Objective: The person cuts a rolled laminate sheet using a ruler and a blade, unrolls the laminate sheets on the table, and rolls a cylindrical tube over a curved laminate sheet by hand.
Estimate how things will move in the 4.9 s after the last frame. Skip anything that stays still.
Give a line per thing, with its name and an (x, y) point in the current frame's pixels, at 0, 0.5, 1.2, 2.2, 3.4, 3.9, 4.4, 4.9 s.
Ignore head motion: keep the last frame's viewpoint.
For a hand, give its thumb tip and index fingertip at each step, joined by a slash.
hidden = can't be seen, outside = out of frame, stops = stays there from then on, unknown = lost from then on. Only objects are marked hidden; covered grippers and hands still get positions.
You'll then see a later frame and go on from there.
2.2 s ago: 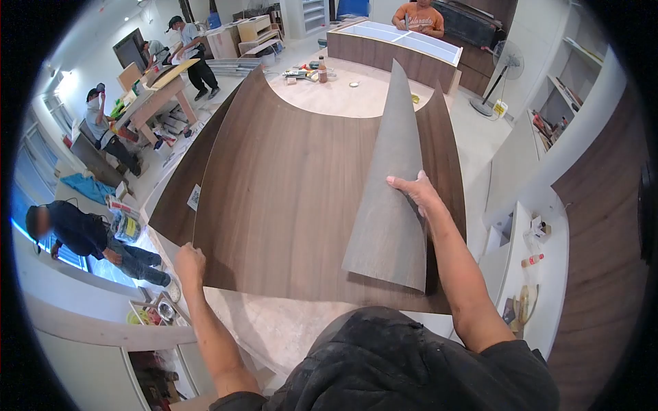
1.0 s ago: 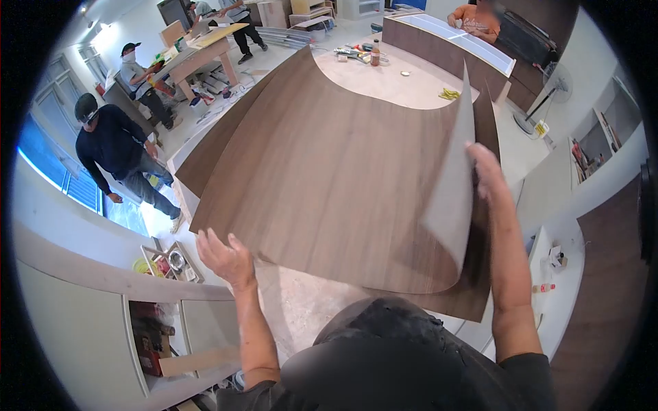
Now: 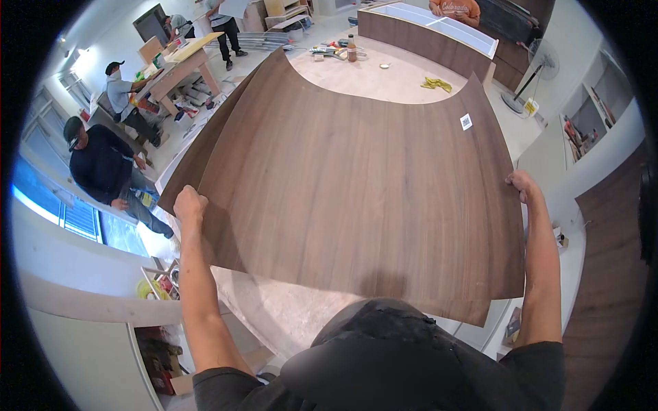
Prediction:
shorter wood-grain laminate sheet: (360, 190) (362, 187) (377, 140) (586, 205) (469, 245) (471, 236) (489, 208) (486, 185)
left hand: (197, 197)/(193, 196) (226, 169)/(217, 170) (143, 181)/(150, 168) unknown
right hand: (506, 176)/(509, 181) (500, 166)/(506, 174) (565, 141)/(566, 147) unknown

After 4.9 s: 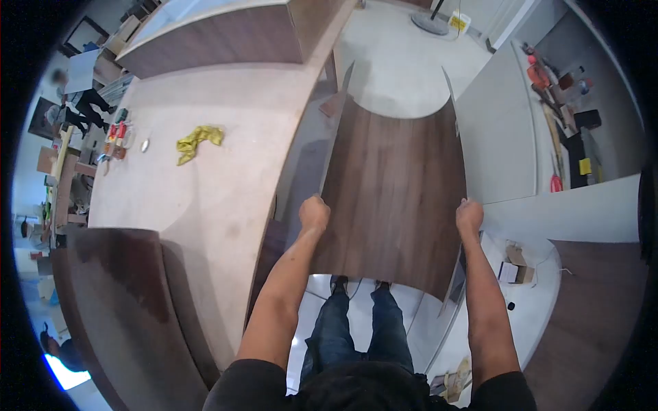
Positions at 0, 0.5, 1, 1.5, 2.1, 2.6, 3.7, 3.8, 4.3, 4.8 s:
shorter wood-grain laminate sheet: (393, 195) (392, 215) (367, 209) stops
long curling wood-grain laminate sheet with grey back: (123, 313) (123, 313) (123, 313) (123, 313) (123, 313) (123, 313) (158, 361) (162, 360) (143, 337) (143, 321)
left hand: (318, 203)/(319, 203) (325, 213)/(324, 215) (326, 271)/(323, 268) (286, 320)/(284, 316) (302, 408)/(298, 408) outside outside outside (164, 406)/(138, 390) (151, 385)/(144, 367)
right hand: (463, 200)/(466, 205) (448, 216)/(451, 220) (429, 278)/(436, 270) (413, 320)/(419, 311) (400, 345)/(404, 342) (364, 352)/(367, 341) (120, 387)/(109, 366) (125, 382)/(115, 361) (133, 378)/(126, 356) (135, 374)/(129, 355)

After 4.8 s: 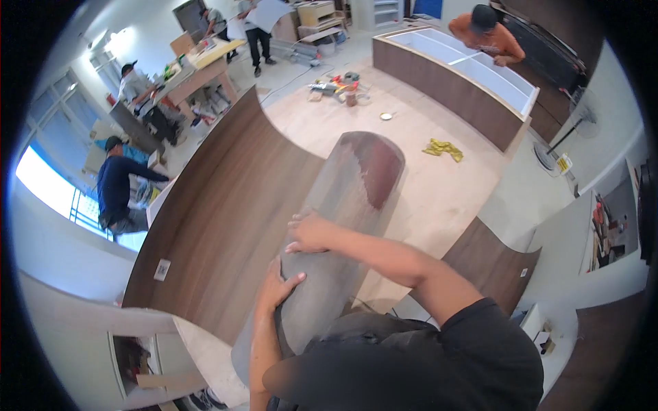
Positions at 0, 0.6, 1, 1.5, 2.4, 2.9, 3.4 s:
long curling wood-grain laminate sheet with grey back: (283, 226) (287, 254) (297, 263) (294, 254) (282, 260) (301, 276) (297, 257)
left hand: (305, 276)/(281, 259) (288, 260)/(307, 271) (307, 269)/(315, 274) (301, 258)/(301, 263) (273, 278)/(243, 269) (295, 293)/(266, 287) (270, 250)/(266, 256)
right hand: (291, 254)/(294, 234) (305, 300)/(296, 274) (305, 306)/(298, 280) (284, 278)/(282, 258) (266, 256)/(274, 255) (289, 276)/(298, 276) (273, 244)/(282, 241)

